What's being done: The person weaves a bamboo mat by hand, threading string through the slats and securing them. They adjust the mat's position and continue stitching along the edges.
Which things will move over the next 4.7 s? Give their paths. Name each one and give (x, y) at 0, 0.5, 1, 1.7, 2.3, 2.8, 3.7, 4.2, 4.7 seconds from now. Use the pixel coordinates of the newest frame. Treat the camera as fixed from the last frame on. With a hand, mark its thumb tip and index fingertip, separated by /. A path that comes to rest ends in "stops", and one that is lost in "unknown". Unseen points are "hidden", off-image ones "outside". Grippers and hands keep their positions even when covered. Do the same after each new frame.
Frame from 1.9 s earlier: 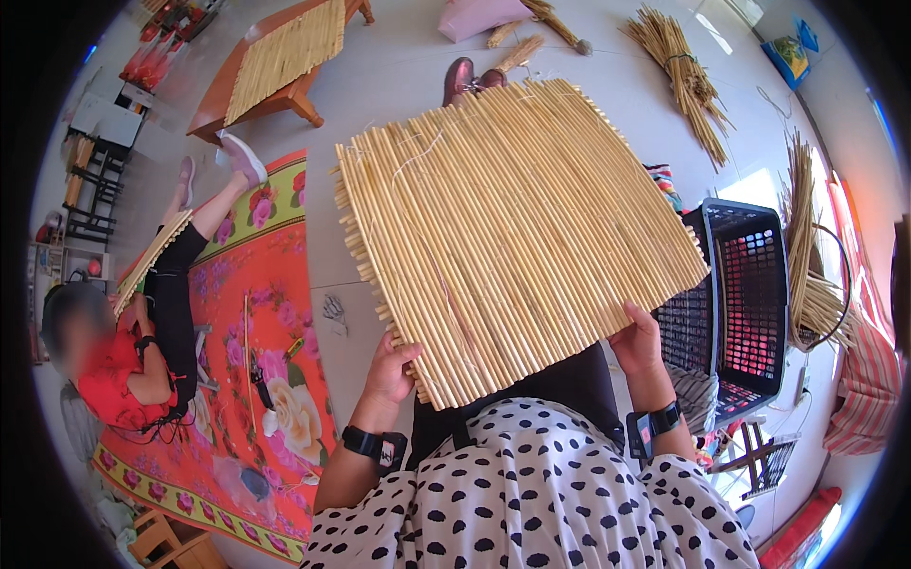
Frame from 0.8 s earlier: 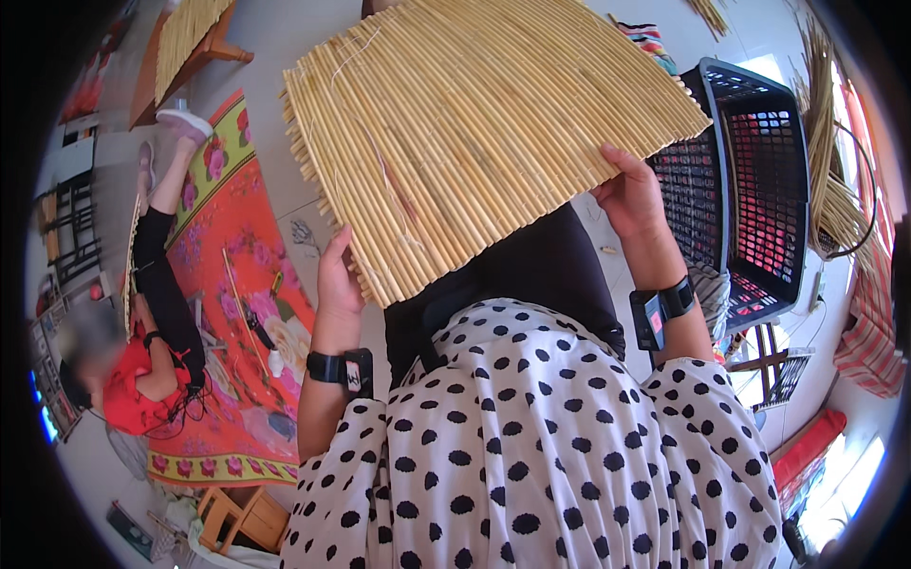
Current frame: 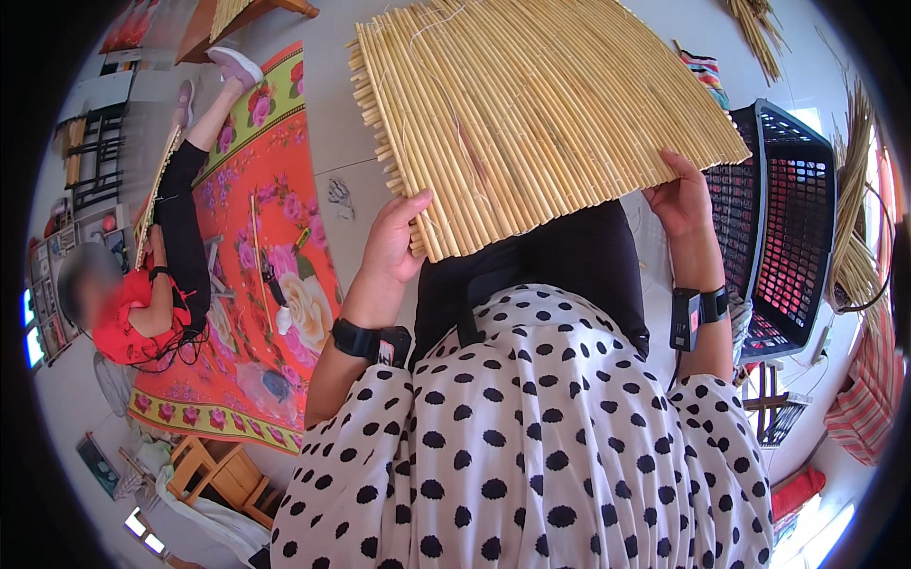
bamboo mat: (530, 107) (524, 103) (525, 108) (523, 69) (539, 14) outside outside (550, 18) (563, 78)
white string with needle: hidden hidden hidden hidden (443, 141) (402, 106) (502, 25) (502, 25) hidden
left hand: (424, 190)/(441, 178) (393, 182)/(426, 179) (417, 188)/(439, 179) (398, 240)/(333, 142) (386, 147)/(391, 94) (376, 83)/(376, 33) (355, 88)/(351, 37) (384, 148)/(391, 88) (441, 190)/(447, 168)
right hand: (663, 149)/(655, 133) (666, 147)/(659, 133) (667, 150)/(657, 135) (680, 82)/(661, 76) (678, 54)/(623, 31) (423, 147)/(398, 126) outside (531, 87)/(533, 72) (552, 180)/(543, 155)

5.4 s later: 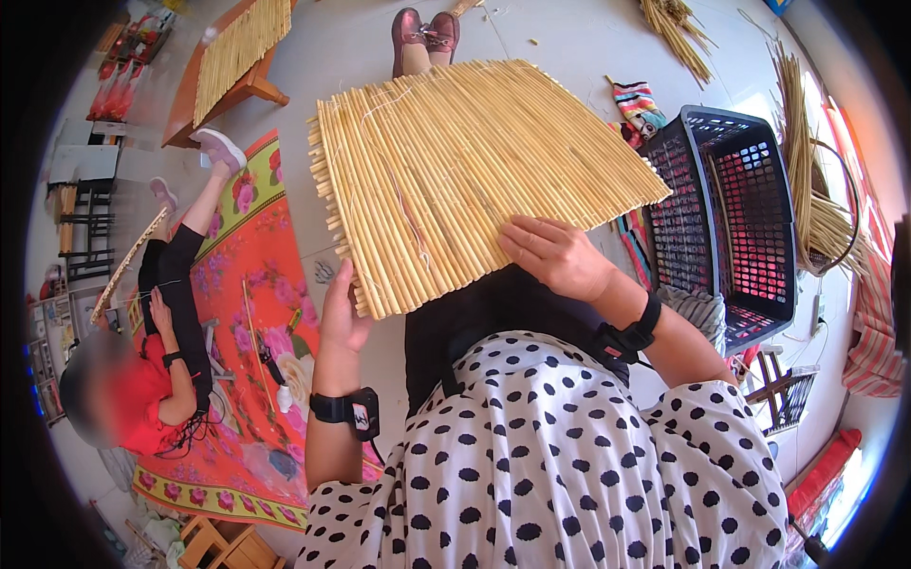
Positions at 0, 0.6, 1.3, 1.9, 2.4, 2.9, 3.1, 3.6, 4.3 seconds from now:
bamboo mat: (470, 174) (489, 175) (480, 161) (472, 159) (467, 169) (464, 160) (468, 158) (464, 161) (464, 148)
left hand: (347, 260)/(366, 247) (378, 272)/(391, 262) (404, 290)/(412, 266) (402, 281)/(409, 260) (399, 285)/(412, 270) (422, 280)/(403, 243) (442, 263)/(432, 241) (432, 260)/(425, 253) (425, 283)/(420, 283)
right hand: (525, 258)/(510, 238) (589, 228)/(577, 231) (588, 207)/(578, 186) (579, 182)/(571, 167) (584, 179)/(574, 168) (581, 182)/(572, 174) stops

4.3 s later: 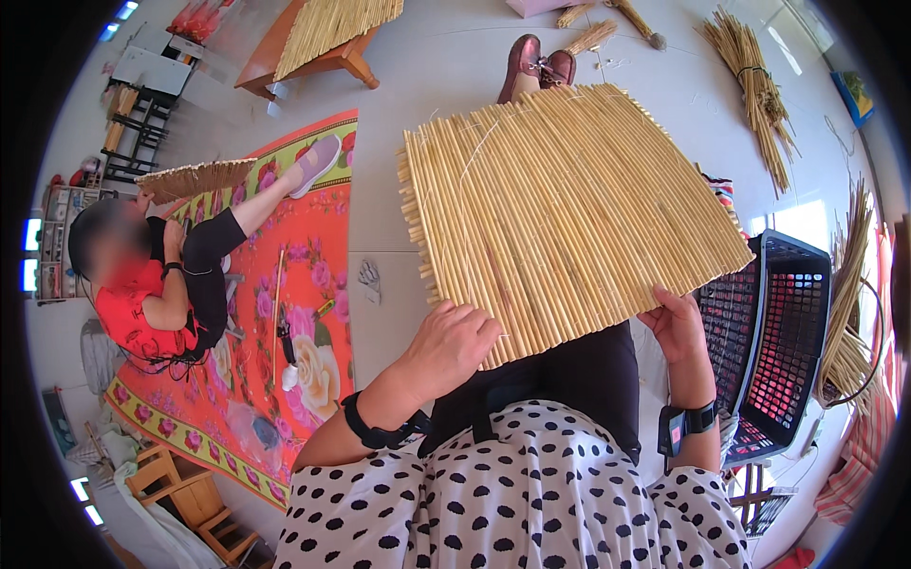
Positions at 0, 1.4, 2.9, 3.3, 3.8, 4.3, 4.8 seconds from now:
bamboo mat: (562, 213) (559, 219) (560, 200) (561, 193) (580, 124) (555, 128) (548, 128)
white string with needle: hidden hidden (549, 309) (549, 309) (549, 309) (585, 194) (584, 217)
left hand: (488, 338)/(483, 338) (394, 206)/(393, 173) (393, 223)/(412, 208) (373, 181)/(393, 168) (441, 228)/(442, 197) (547, 229)/(557, 217) (566, 295)/(593, 282)
right hand: (658, 284)/(650, 270) (663, 275)/(655, 261) (642, 304)/(658, 290) (572, 258)/(569, 226) (642, 147)/(679, 141) (624, 147)/(662, 135) (618, 158)/(653, 140)

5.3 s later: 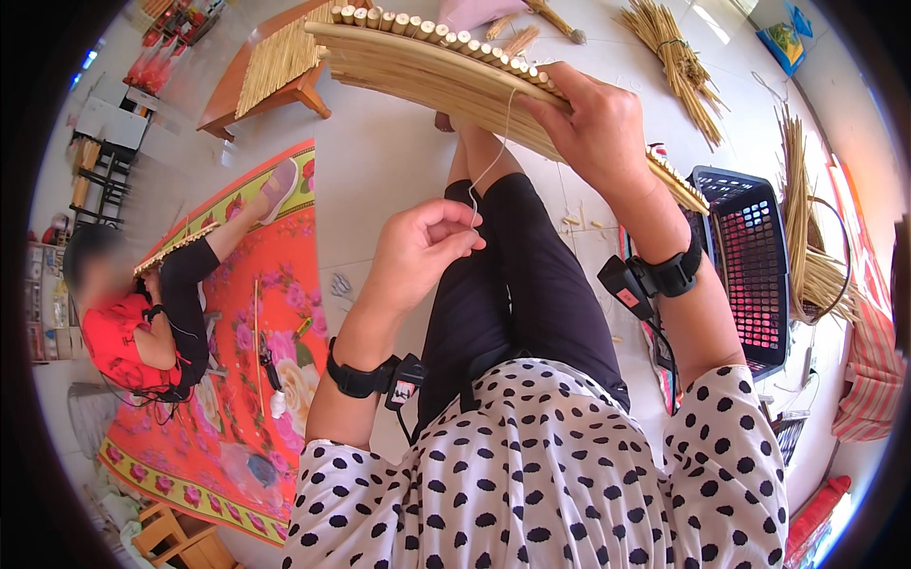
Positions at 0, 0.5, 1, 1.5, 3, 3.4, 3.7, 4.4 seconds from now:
bamboo mat: (477, 88) (481, 89) (469, 85) (482, 65) (506, 44) stops
white string with needle: (495, 159) (491, 158) (501, 167) (501, 106) (576, 101) (586, 115) stops
left hand: (472, 235)/(474, 222) (420, 203)/(414, 192) (460, 239)/(452, 235) (481, 117)/(472, 122) (553, 95)/(556, 81) (556, 95)/(559, 82) (557, 96)/(560, 82) (554, 100)/(554, 89)
right hand: (526, 100)/(547, 84) (527, 106)/(543, 81) (530, 100)/(540, 66) (559, 88)/(580, 61) (596, 91)/(610, 65) (596, 92)/(611, 65) (598, 94)/(612, 68) (595, 99)/(609, 72)

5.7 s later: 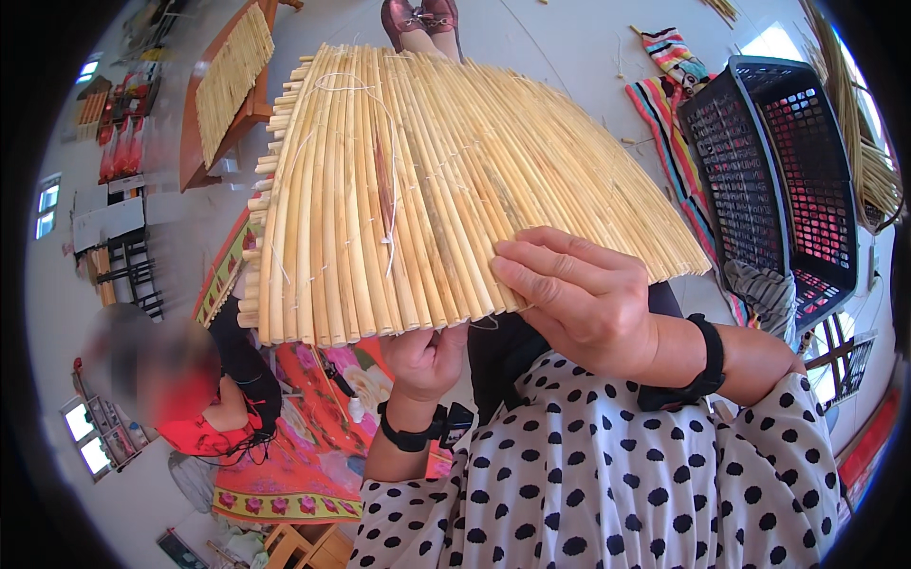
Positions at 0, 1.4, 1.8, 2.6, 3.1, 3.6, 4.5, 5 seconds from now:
bamboo mat: (448, 192) (472, 72) (461, 69) (446, 123) (441, 123) (447, 124) (453, 136) (450, 136)
white string with needle: (487, 324) (533, 177) (533, 175) (465, 276) (475, 282) stops
left hand: (456, 306)/(447, 289) (505, 148)/(506, 132) (506, 149)/(503, 134) (459, 252)/(461, 245) (444, 256)/(442, 249) (441, 252)/(440, 256) (447, 247)/(442, 237) (436, 251)/(440, 232)
right hand: (526, 291)/(505, 257) (570, 130)/(523, 65) (569, 134)/(520, 67) (515, 230)/(471, 163) (510, 237)/(466, 165) (512, 243)/(470, 172) (510, 254)/(465, 190) (493, 255)/(455, 188)

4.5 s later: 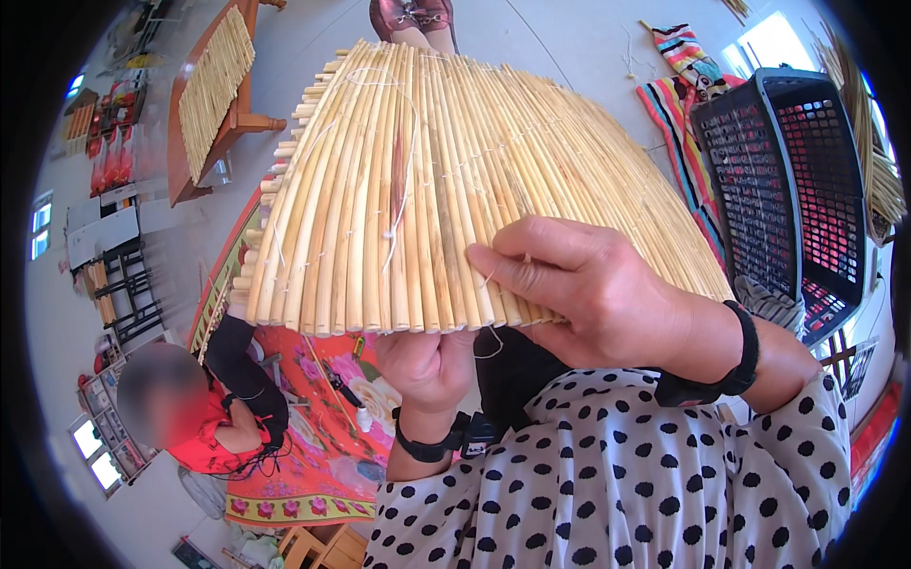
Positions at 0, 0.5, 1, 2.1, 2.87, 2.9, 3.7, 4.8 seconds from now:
bamboo mat: (463, 182) (460, 182) (458, 182) (486, 188) (497, 192) (501, 192) (544, 193) (543, 183)
white string with needle: (497, 346) (493, 344) (481, 348) hidden hidden hidden (598, 335) hidden
left hand: (459, 302)/(453, 289) (447, 304)/(450, 283) (451, 301)/(443, 280) (421, 291)/(395, 272) (307, 329)/(289, 317) (296, 322)/(279, 311) (458, 334)/(463, 301) (607, 338)/(602, 289)
right hand: (529, 315)/(480, 254) (511, 315)/(469, 250) (510, 310)/(466, 259) (468, 319)/(440, 283) (478, 307)/(447, 282) (480, 306)/(447, 281) (605, 343)/(605, 336) (663, 292)/(641, 262)

